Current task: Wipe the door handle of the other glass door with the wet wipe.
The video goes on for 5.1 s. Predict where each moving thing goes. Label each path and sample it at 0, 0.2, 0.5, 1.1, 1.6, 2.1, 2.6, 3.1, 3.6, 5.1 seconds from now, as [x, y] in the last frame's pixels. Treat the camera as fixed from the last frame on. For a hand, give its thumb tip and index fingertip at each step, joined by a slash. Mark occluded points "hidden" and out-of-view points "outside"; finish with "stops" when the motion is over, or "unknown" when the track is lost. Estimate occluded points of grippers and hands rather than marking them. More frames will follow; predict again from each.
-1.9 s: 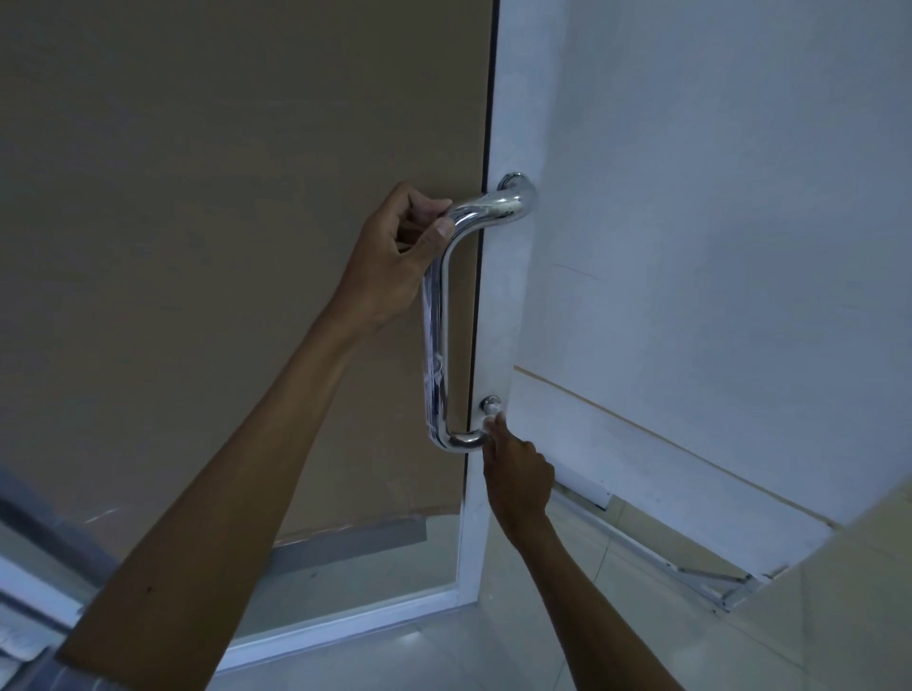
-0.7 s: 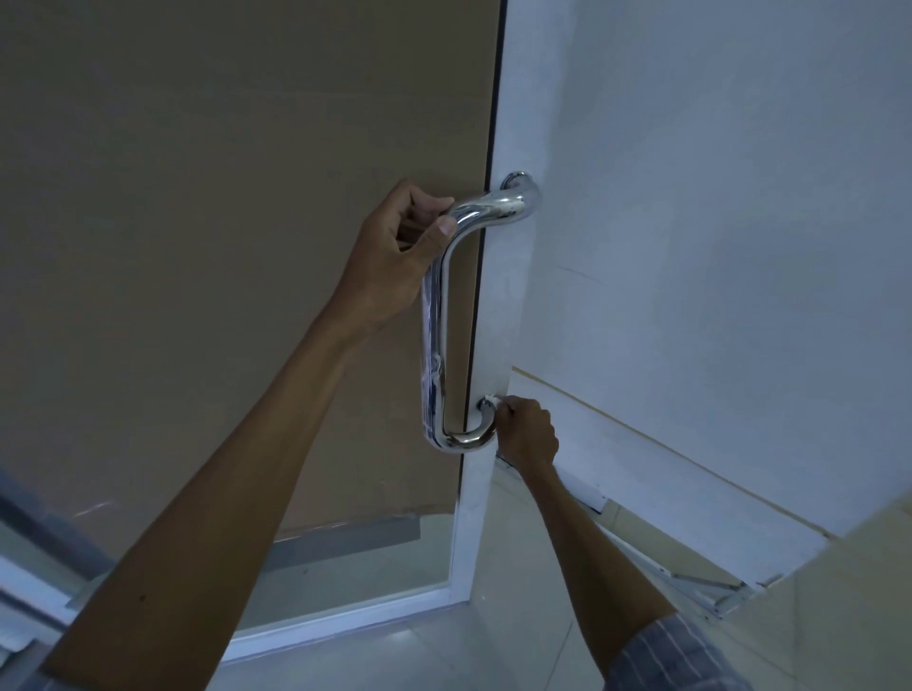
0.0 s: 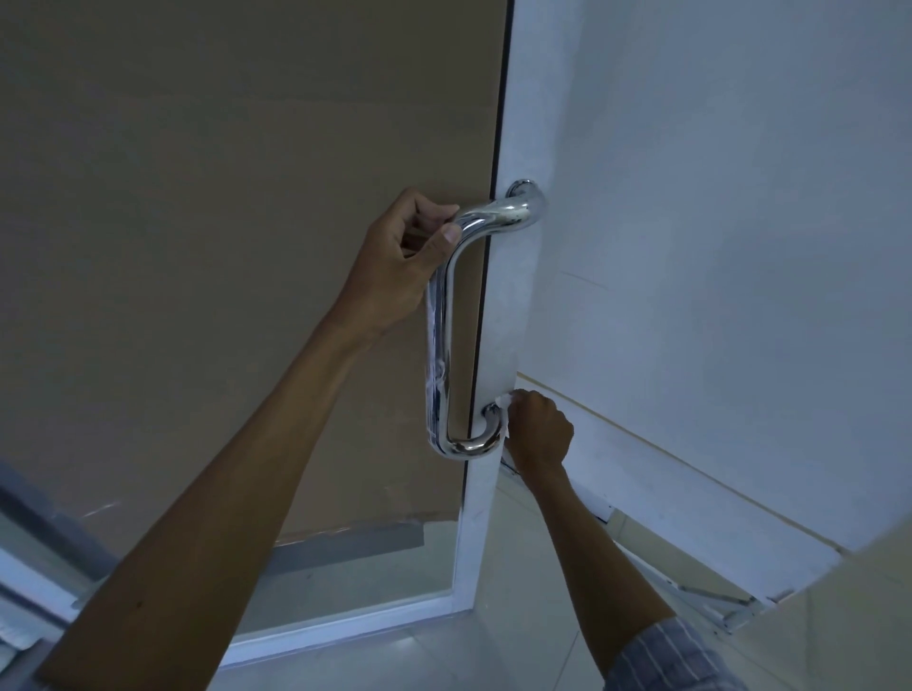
white wet wipe: [504, 402] [511, 409] [518, 414] [518, 408] [522, 406] [534, 423] [499, 414] [498, 412] [508, 420] [496, 478]
cardboard-covered glass door with chrome handle: [276, 276] [276, 275] [279, 274] [275, 276] [302, 280] [302, 280] [283, 308] [284, 310] [291, 310] [306, 323]
left hand: [456, 227]/[454, 225] [456, 227]/[454, 225] [454, 226]/[452, 222] [475, 376]/[496, 360] [512, 394]/[508, 403] [501, 411]/[506, 415] [503, 467]/[494, 425] [498, 478]/[493, 427] [497, 469]/[492, 424] [499, 485]/[498, 483]
right hand: [517, 404]/[515, 409] [519, 428]/[513, 427] [531, 413]/[521, 413] [526, 401]/[504, 404] [533, 398]/[520, 408] [543, 421]/[538, 426] [506, 416]/[495, 414] [503, 416]/[497, 405] [511, 419]/[500, 428] [524, 426]/[520, 434]

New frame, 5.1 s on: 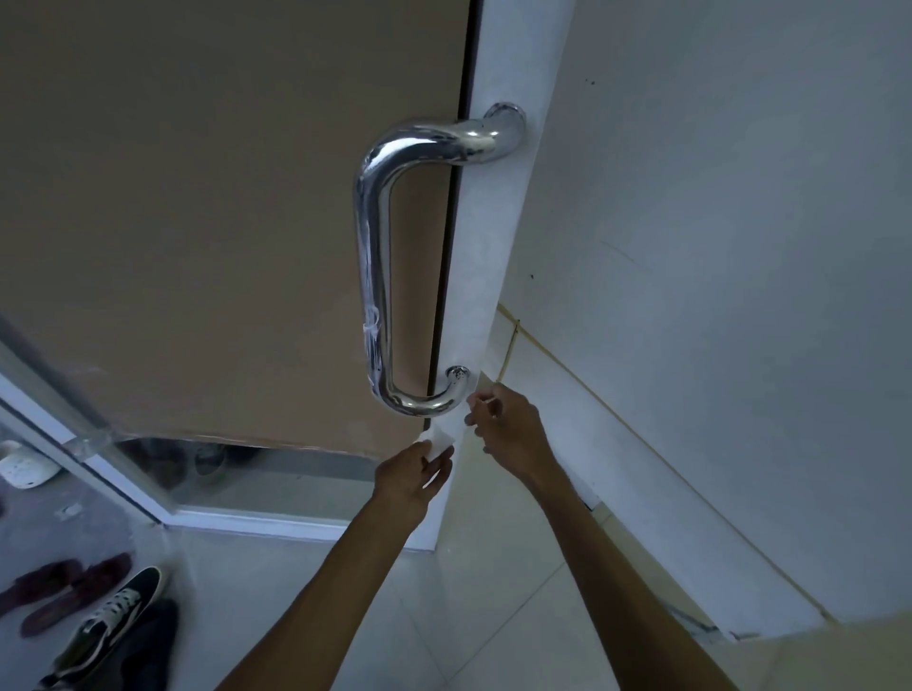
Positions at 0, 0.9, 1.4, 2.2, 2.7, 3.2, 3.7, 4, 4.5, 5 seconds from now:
white wet wipe: [436, 440] [467, 409] [455, 411] [434, 414] [418, 415] [404, 414] [396, 397] [392, 378] [386, 354] [380, 333]
cardboard-covered glass door with chrome handle: [256, 234] [259, 268] [249, 272] [249, 274] [249, 272] [251, 272] [249, 273] [247, 270] [244, 263] [229, 247]
left hand: [436, 448]/[437, 446] [475, 411]/[467, 393] [479, 416]/[460, 406] [446, 404]/[440, 406] [430, 413]/[428, 407] [422, 418]/[418, 410] [411, 402]/[406, 395] [401, 389]/[413, 372] [409, 380]/[387, 354] [397, 367]/[375, 337]
right hand: [474, 396]/[469, 403] [473, 376]/[441, 373] [471, 381]/[441, 374] [470, 385]/[442, 367] [469, 384]/[442, 367] [457, 402]/[444, 378] [456, 403]/[445, 379] [455, 409]/[444, 385] [455, 406]/[444, 382] [454, 399]/[440, 368]

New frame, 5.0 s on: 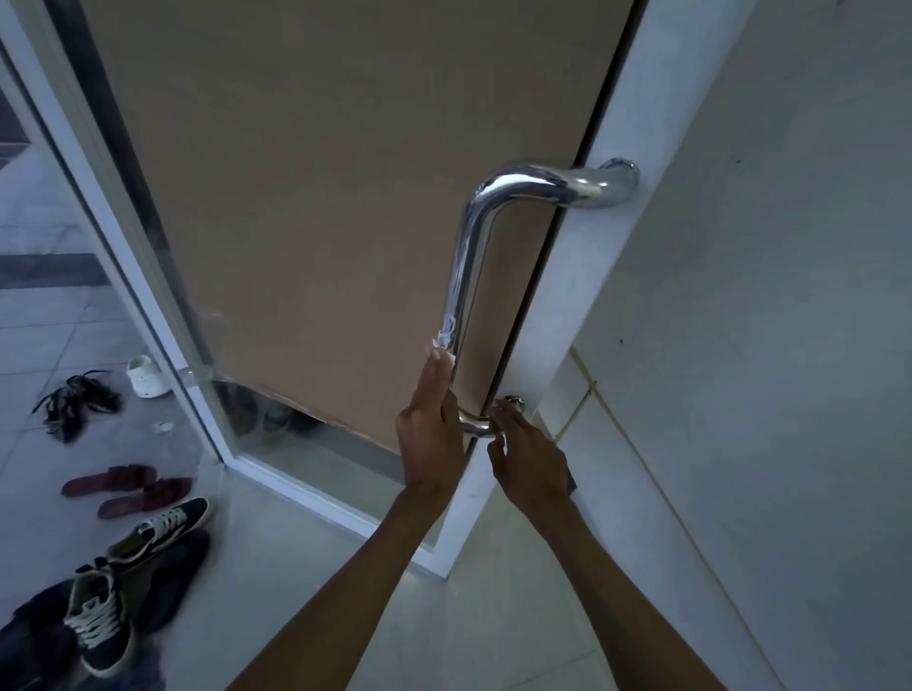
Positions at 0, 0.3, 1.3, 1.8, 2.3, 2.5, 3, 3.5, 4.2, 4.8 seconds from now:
white wet wipe: [443, 350] [431, 370] [438, 356] [569, 176] [542, 173] [523, 165] [504, 176] [469, 235] [466, 256] [460, 311]
cardboard-covered glass door with chrome handle: [342, 242] [332, 237] [311, 214] [296, 173] [291, 163] [293, 165] [299, 172] [293, 173] [295, 181] [295, 182]
left hand: [449, 387]/[437, 353] [437, 393]/[438, 364] [393, 355]/[409, 355] [432, 244]/[450, 222] [460, 226]/[463, 212] [456, 225]/[463, 213] [433, 222]/[464, 216] [410, 185]/[461, 213] [414, 221]/[452, 241] [414, 227]/[452, 248]
right hand: [497, 437]/[493, 402] [484, 435]/[489, 402] [463, 365]/[458, 351] [591, 199]/[587, 172] [555, 205]/[564, 169] [538, 201]/[541, 157] [523, 216]/[501, 172] [493, 264]/[459, 231] [488, 285]/[454, 255] [483, 334]/[444, 308]

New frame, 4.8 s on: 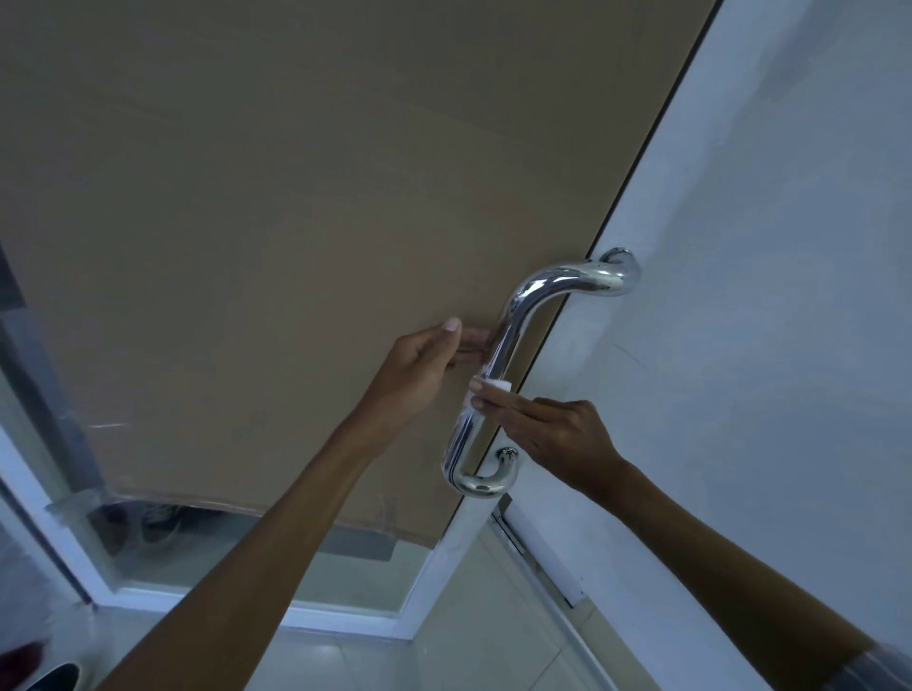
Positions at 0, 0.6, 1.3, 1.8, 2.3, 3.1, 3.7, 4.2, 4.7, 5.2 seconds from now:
white wet wipe: [490, 390] [490, 401] [494, 360] [530, 293] [496, 343] [516, 347] [481, 473] [514, 462] [629, 301] [567, 261]
cardboard-covered glass door with chrome handle: [305, 282] [310, 283] [312, 277] [316, 268] [320, 266] [344, 276] [355, 279] [345, 279] [335, 265] [314, 254]
left hand: [453, 321]/[484, 334] [455, 324]/[488, 334] [455, 325]/[486, 333] [455, 325]/[486, 333] [456, 324]/[487, 330] [459, 331]/[494, 334] [463, 338]/[491, 336] [462, 348]/[472, 330] [501, 326]/[523, 321] [494, 294]/[514, 287]
right hand: [513, 408]/[478, 391] [514, 417]/[480, 399] [518, 377]/[488, 361] [561, 311]/[540, 289] [503, 366]/[480, 344] [506, 376]/[528, 352] [489, 493]/[485, 468] [529, 492]/[517, 467] [651, 331]/[645, 304] [585, 292]/[575, 252]

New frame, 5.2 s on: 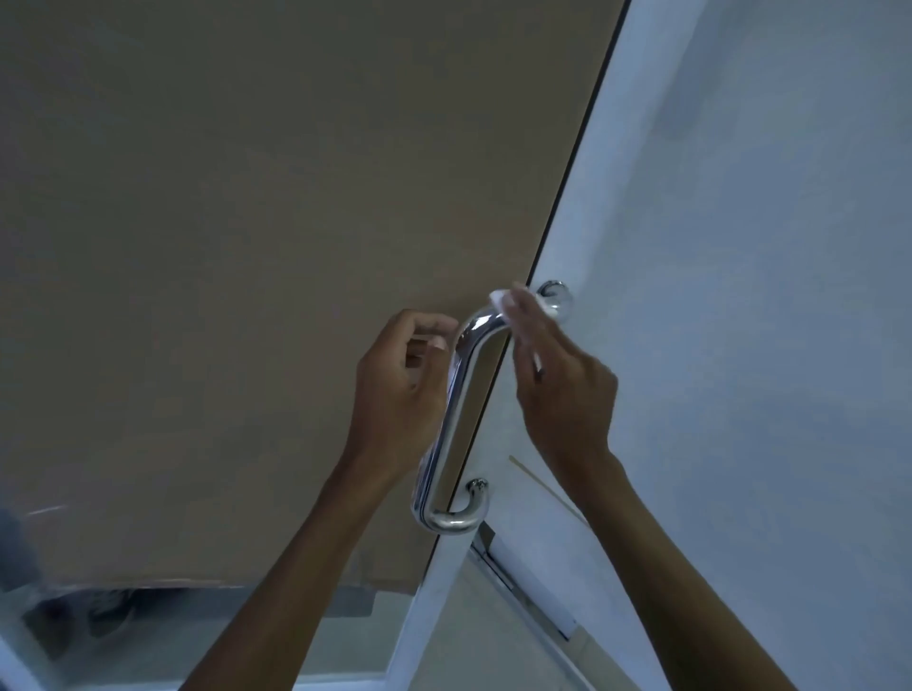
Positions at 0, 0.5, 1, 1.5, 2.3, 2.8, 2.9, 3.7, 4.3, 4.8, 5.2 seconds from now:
white wet wipe: [503, 301] [507, 308] [487, 304] [465, 317] [463, 347] [458, 344] [453, 365] [456, 359] [444, 388] [433, 391] [428, 423]
cardboard-covered glass door with chrome handle: [254, 316] [249, 307] [272, 308] [276, 307] [281, 312] [285, 313] [287, 313] [288, 314] [297, 317] [302, 324] [310, 326]
left hand: [437, 338]/[455, 330] [474, 332]/[509, 290] [495, 315]/[481, 278] [457, 350]/[456, 309] [460, 359]/[457, 349] [461, 349]/[452, 332] [457, 372]/[450, 359] [459, 364]/[451, 359] [455, 383]/[452, 406] [433, 390]/[444, 374] [422, 430]/[433, 399]
right hand: [523, 328]/[509, 292] [520, 313]/[523, 288] [534, 302]/[538, 281] [536, 302]/[537, 285] [534, 298]/[536, 282] [534, 298]/[536, 280] [533, 296]/[536, 278] [531, 290]/[532, 278] stops

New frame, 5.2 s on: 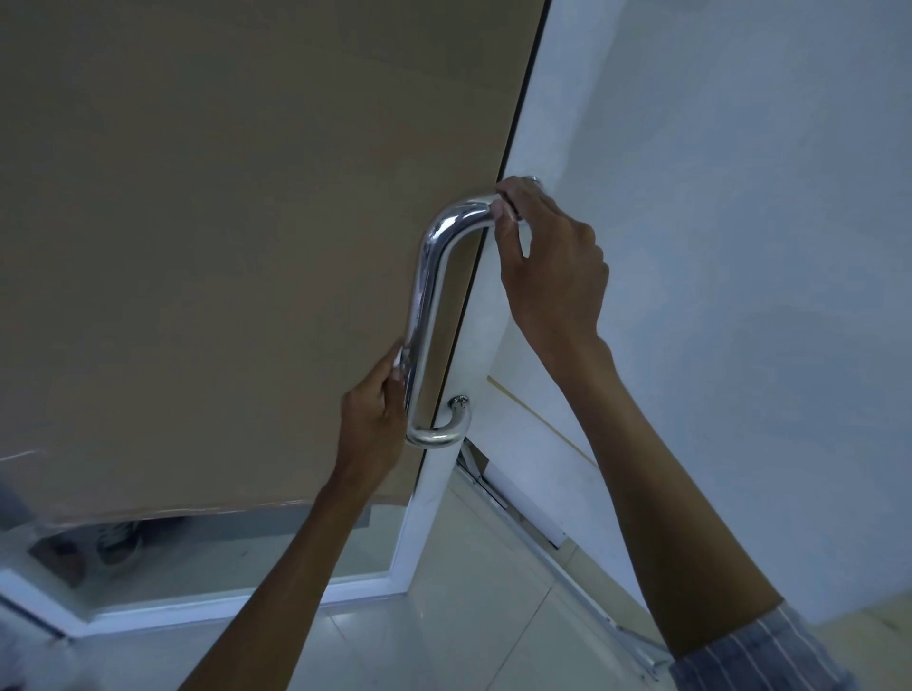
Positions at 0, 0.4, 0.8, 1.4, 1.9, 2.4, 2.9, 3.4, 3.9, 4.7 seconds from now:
white wet wipe: [399, 359] [409, 358] [419, 367] [409, 382] [405, 391] [401, 409] [393, 423] [396, 435] [411, 361] [420, 326]
cardboard-covered glass door with chrome handle: [242, 251] [242, 260] [245, 257] [247, 258] [250, 261] [252, 261] [249, 261] [239, 263] [245, 262] [266, 261]
left hand: [393, 366]/[404, 333] [408, 385]/[391, 341] [417, 397]/[394, 348] [411, 416]/[394, 361] [406, 429]/[385, 375] [400, 452]/[385, 397] [388, 449]/[387, 412] [393, 455]/[416, 431] [409, 376]/[397, 346] [430, 327]/[407, 330]

